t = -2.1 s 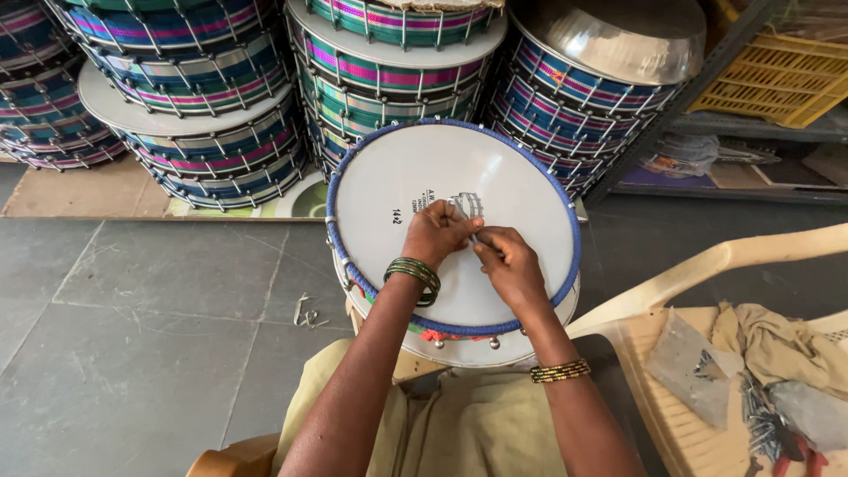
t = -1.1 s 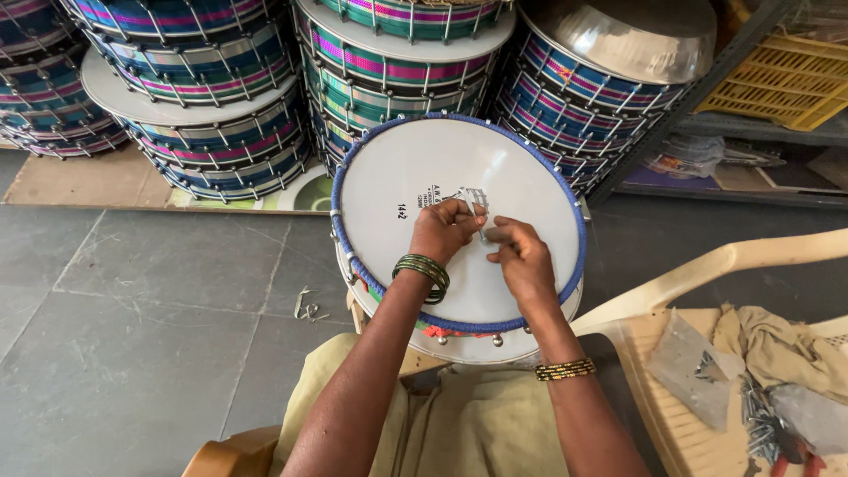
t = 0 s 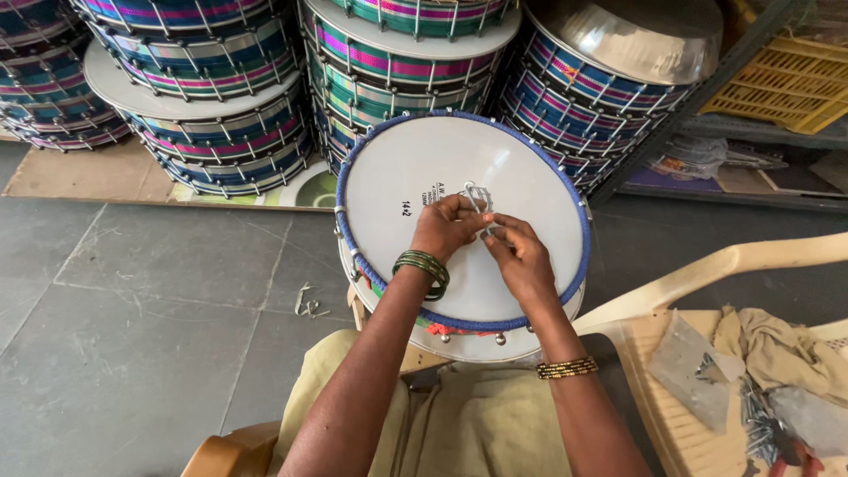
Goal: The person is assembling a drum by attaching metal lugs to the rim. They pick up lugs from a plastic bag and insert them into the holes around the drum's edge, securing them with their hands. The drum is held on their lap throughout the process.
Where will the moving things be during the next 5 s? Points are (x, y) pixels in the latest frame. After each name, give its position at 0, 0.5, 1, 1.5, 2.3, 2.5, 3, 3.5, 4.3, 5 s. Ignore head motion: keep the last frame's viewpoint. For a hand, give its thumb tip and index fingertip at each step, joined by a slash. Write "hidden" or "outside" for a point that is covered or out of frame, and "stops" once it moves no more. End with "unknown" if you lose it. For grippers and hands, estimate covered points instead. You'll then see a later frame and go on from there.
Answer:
blue-rimmed white drum: (462, 220) (462, 220) (462, 220) (449, 206) (467, 216) (461, 211) (454, 215) (456, 207) (442, 204) (456, 207)
metal hook lug: (481, 219) (506, 228) (511, 221) (501, 298) (503, 396) (500, 394) (489, 382) (474, 327) (454, 320) (450, 314)
left hand: (489, 216)/(481, 216) (487, 212)/(471, 218) (501, 247)/(498, 236) (446, 328)/(450, 298) (451, 335)/(449, 351) (449, 328)/(450, 346) (444, 333)/(452, 341) (437, 344)/(439, 346) (438, 330)/(448, 298) (447, 320)/(455, 304)
right hand: (488, 241)/(488, 236) (496, 232)/(499, 226) (510, 232)/(507, 229) (502, 308)/(503, 298) (503, 405)/(503, 402) (499, 403)/(499, 402) (491, 387)/(488, 384) (475, 339)/(475, 327) (455, 329)/(457, 323) (444, 365)/(443, 356)

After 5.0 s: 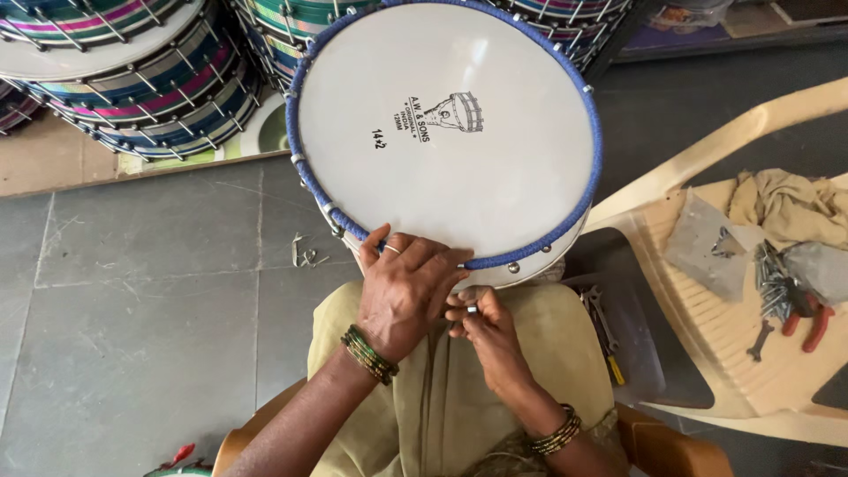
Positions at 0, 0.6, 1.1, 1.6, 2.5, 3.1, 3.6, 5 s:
right hand: (464, 311)/(461, 301) (466, 297)/(460, 294) (463, 289)/(463, 286) (466, 290)/(454, 287) (464, 287)/(461, 283) (469, 285)/(442, 280) (473, 286)/(457, 278) (474, 280)/(464, 308)

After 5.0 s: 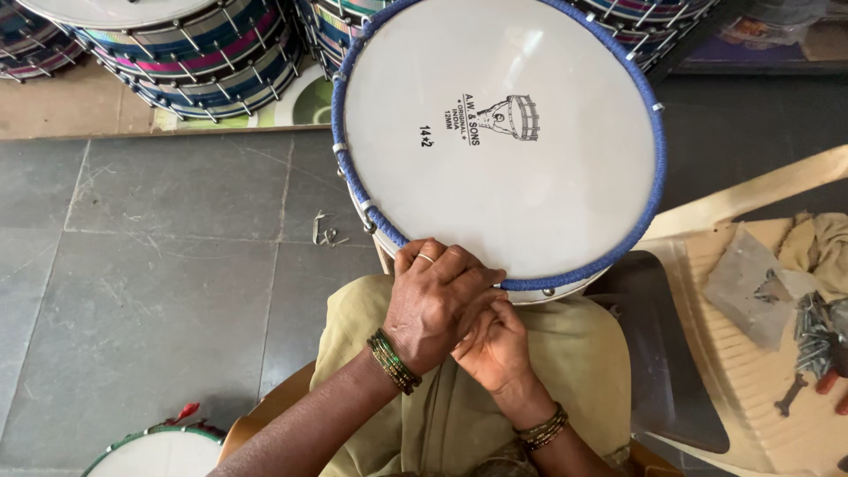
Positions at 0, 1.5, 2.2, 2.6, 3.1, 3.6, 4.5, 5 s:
right hand: (500, 293)/(486, 322) (467, 317)/(481, 323) (492, 296)/(485, 307) (486, 298)/(480, 306) (489, 290)/(484, 312) (493, 297)/(490, 303) (493, 293)/(484, 312) (489, 294)/(487, 313)

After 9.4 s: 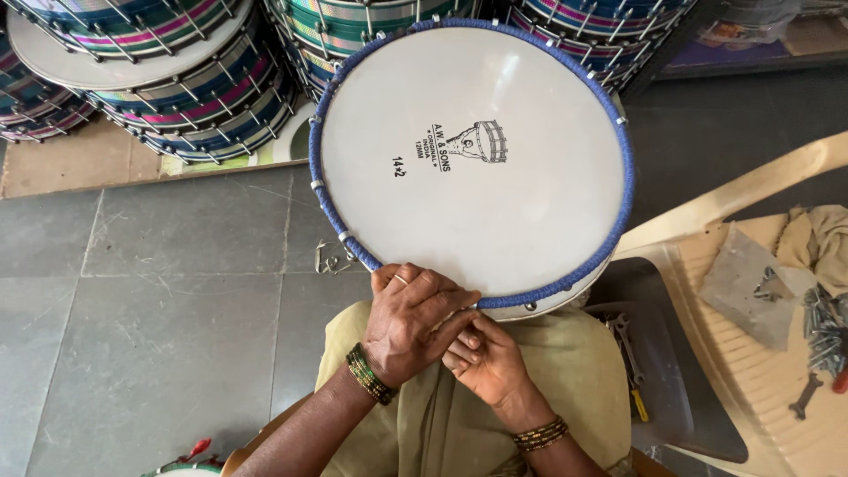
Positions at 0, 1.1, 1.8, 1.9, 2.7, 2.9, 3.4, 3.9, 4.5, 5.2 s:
blue-rimmed white drum: (472, 163) (468, 162) (468, 162) (467, 161) (471, 163) (467, 164) (466, 164) (456, 166) (447, 167) (438, 171)
metal hook lug: (474, 306) (467, 304) (467, 307) (466, 307) (468, 309) (467, 310) (464, 320) (472, 328) (472, 328) hidden
left hand: (471, 315)/(476, 291) (468, 315)/(471, 292) (468, 317)/(472, 292) (468, 317)/(473, 293) (467, 319)/(473, 295) (469, 317)/(471, 294) (467, 320)/(474, 291) (470, 320)/(467, 299) (445, 316)/(434, 289) (514, 311)/(519, 272)
right hand: (479, 313)/(476, 323) (477, 314)/(474, 322) (475, 312)/(474, 321) (476, 312)/(474, 325) (477, 311)/(477, 321) (479, 311)/(475, 319) (478, 310)/(472, 321) (472, 310)/(467, 322) (538, 347)/(547, 347) (795, 322)/(781, 320)

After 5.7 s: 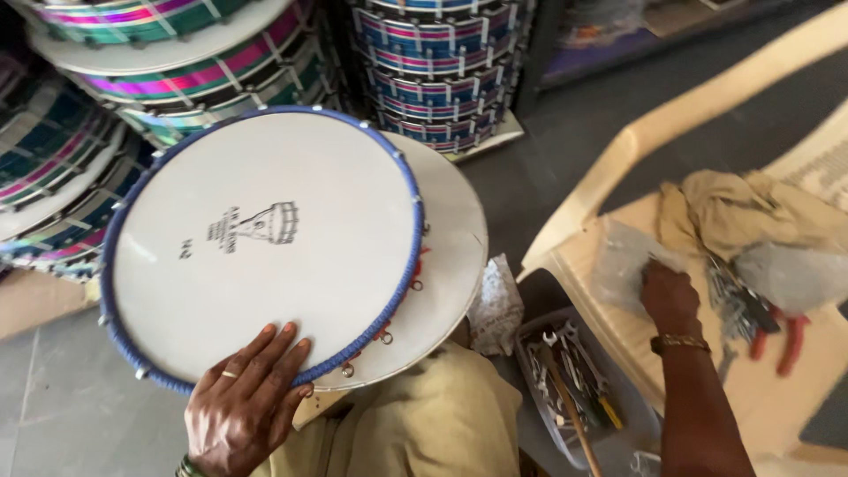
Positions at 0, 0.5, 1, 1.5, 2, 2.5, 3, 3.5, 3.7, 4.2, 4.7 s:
blue-rimmed white drum: (262, 252) (274, 244) (275, 242) (291, 235) stops
metal hook lug: hidden (662, 277) (585, 229) (278, 271) (271, 244) (273, 249) (263, 253) (276, 254) (272, 245) (291, 248) (286, 244)
left hand: (309, 381)/(304, 342) (299, 379)/(298, 339) (307, 372)/(296, 342) (289, 281)/(307, 270) (260, 246)/(283, 232) (271, 239)/(264, 250) (269, 237)/(260, 258) (266, 236)/(261, 256) (270, 247)/(271, 243) (286, 236)/(285, 248) (277, 231)/(278, 241)
right hand: (648, 274)/(649, 272) (674, 281)/(677, 283) (620, 239)/(610, 226) (289, 265)/(282, 221) (288, 266)/(286, 266) (287, 261)/(293, 255) (280, 256)/(286, 257) (295, 261)/(296, 257) (300, 251)/(300, 247) (316, 273)/(287, 246) (329, 277)/(301, 279)

